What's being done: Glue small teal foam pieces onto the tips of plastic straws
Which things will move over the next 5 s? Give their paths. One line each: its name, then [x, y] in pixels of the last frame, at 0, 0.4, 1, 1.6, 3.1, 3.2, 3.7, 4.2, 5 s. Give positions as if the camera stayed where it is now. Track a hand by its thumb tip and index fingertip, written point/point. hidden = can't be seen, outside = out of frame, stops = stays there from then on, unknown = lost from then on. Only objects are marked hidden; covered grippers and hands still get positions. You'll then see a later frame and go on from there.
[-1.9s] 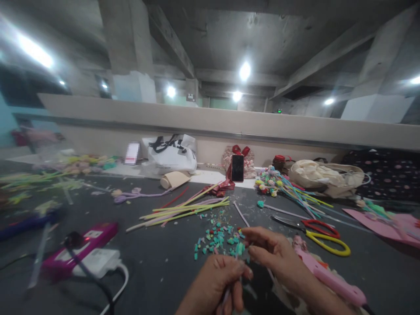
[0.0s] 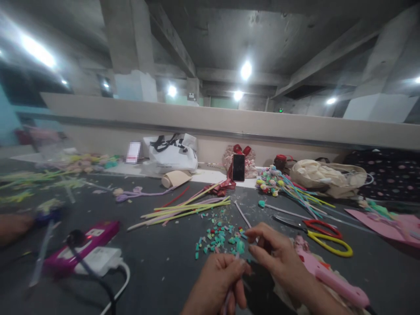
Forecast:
lilac straw with teal foam tip: [228, 297] [227, 289] [239, 289] [232, 288] [234, 285] [235, 286] [231, 289] [229, 297] [219, 276]
left hand: [246, 257]/[251, 278] [243, 255]/[254, 277] [245, 261]/[255, 282] [242, 255]/[245, 278] [240, 251]/[244, 280] [240, 251]/[247, 280] [244, 260]/[238, 267] [245, 260]/[240, 269] [225, 243]/[226, 254]
right hand: [252, 249]/[247, 244] [255, 234]/[263, 257] [250, 252]/[245, 250] [247, 256]/[246, 255] [246, 251]/[246, 255] [247, 250]/[247, 255] [254, 246]/[250, 243] [250, 261]/[246, 268] [245, 239]/[241, 243]

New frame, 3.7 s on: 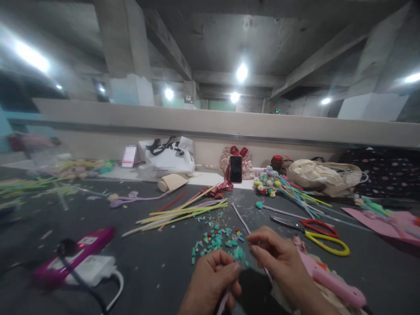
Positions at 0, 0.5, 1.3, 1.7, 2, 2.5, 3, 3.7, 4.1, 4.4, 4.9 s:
lilac straw with teal foam tip: [226, 294] [224, 302] [214, 282] [212, 282] [214, 286] [216, 291] [216, 297] [217, 297] [220, 295] [192, 291] [298, 311]
left hand: [240, 264]/[234, 271] [241, 263]/[236, 272] [220, 247]/[222, 258] [218, 246]/[218, 254] [220, 248]/[221, 253] [223, 250]/[223, 255] [225, 249]/[224, 256] [226, 250]/[226, 256] [230, 249]/[229, 263] [211, 244]/[208, 255] [311, 295]/[304, 289]
right hand: [250, 249]/[245, 245] [245, 264]/[242, 271] [241, 241]/[237, 246] [258, 229]/[257, 233] [296, 266]/[294, 274] [307, 276]/[299, 282] [301, 280]/[303, 290] [299, 258]/[300, 263] [316, 271]/[308, 278] [318, 299]/[308, 293] [307, 289]/[300, 280]

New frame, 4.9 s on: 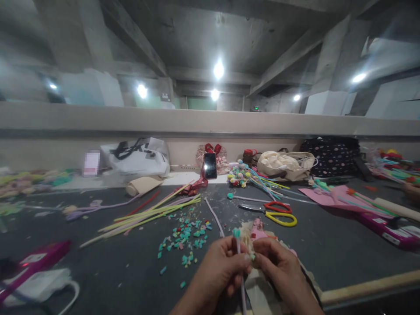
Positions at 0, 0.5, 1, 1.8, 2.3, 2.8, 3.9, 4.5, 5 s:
lilac straw with teal foam tip: [241, 275] [244, 275] [239, 276] [238, 271] [240, 274] [239, 274] [223, 271] [217, 271] [201, 273]
small pale green foam piece: [253, 257] [253, 256] [247, 256] [248, 254] [245, 256] [245, 255] [228, 249] [220, 251] [207, 248]
left hand: [251, 260]/[248, 257] [252, 255]/[251, 258] [245, 251]/[244, 263] [242, 251]/[240, 253] [243, 256]/[244, 260] [243, 255]/[241, 262] [228, 245]/[225, 250] [220, 241]/[217, 261] [203, 240]/[202, 261]
right hand: [254, 258]/[252, 252] [254, 257]/[252, 254] [254, 262]/[252, 267] [253, 259]/[253, 268] [251, 261]/[254, 273] [252, 260]/[254, 270] [234, 252]/[232, 260] [221, 248]/[222, 259] [262, 261]/[266, 285]

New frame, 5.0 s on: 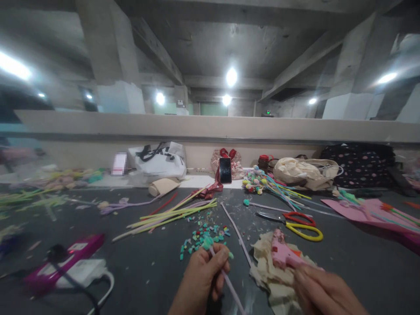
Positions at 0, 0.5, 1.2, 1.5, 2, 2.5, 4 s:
lilac straw with teal foam tip: [227, 280] [236, 281] [228, 277] [228, 280] [230, 269] [205, 271] [217, 279]
small pale green foam piece: [231, 255] [234, 255] [237, 255] [236, 257] [244, 246] [250, 251] [225, 264]
left hand: [227, 246]/[227, 267] [248, 260]/[244, 270] [238, 251]/[234, 269] [235, 254]/[233, 269] [235, 251]/[236, 254] [213, 245]/[217, 254] [224, 255]/[220, 276]

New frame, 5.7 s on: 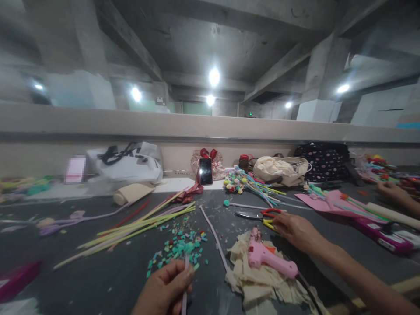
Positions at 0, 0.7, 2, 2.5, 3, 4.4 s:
lilac straw with teal foam tip: [186, 283] [245, 274] [244, 269] [212, 279] [195, 289] [202, 257]
pink hot glue gun: [268, 256] [271, 248] [323, 212] [278, 252] hidden [246, 272]
small pale green foam piece: [196, 267] [250, 249] [244, 239] [220, 254] [204, 262] hidden
left hand: [194, 264]/[189, 281] [253, 248]/[244, 257] [244, 240]/[244, 244] [219, 250]/[214, 268] [201, 262]/[198, 277] [194, 273]/[203, 281]
right hand: [277, 229]/[274, 231] [279, 258]/[276, 257] [323, 223]/[316, 219] [288, 273]/[269, 275] unknown

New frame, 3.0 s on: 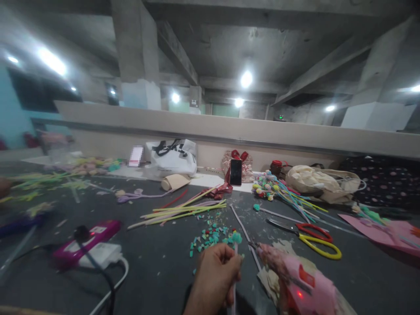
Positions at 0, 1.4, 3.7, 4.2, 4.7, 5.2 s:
lilac straw with teal foam tip: [235, 278] [239, 252] [264, 300] [260, 298] [266, 300] [267, 307]
small pale green foam piece: [243, 256] hidden [277, 296] [271, 304] [286, 295] [280, 304]
left hand: [240, 256]/[238, 269] [232, 264]/[240, 275] [278, 297]/[264, 309] [278, 300]/[261, 314] [262, 303]/outside [260, 310]/outside

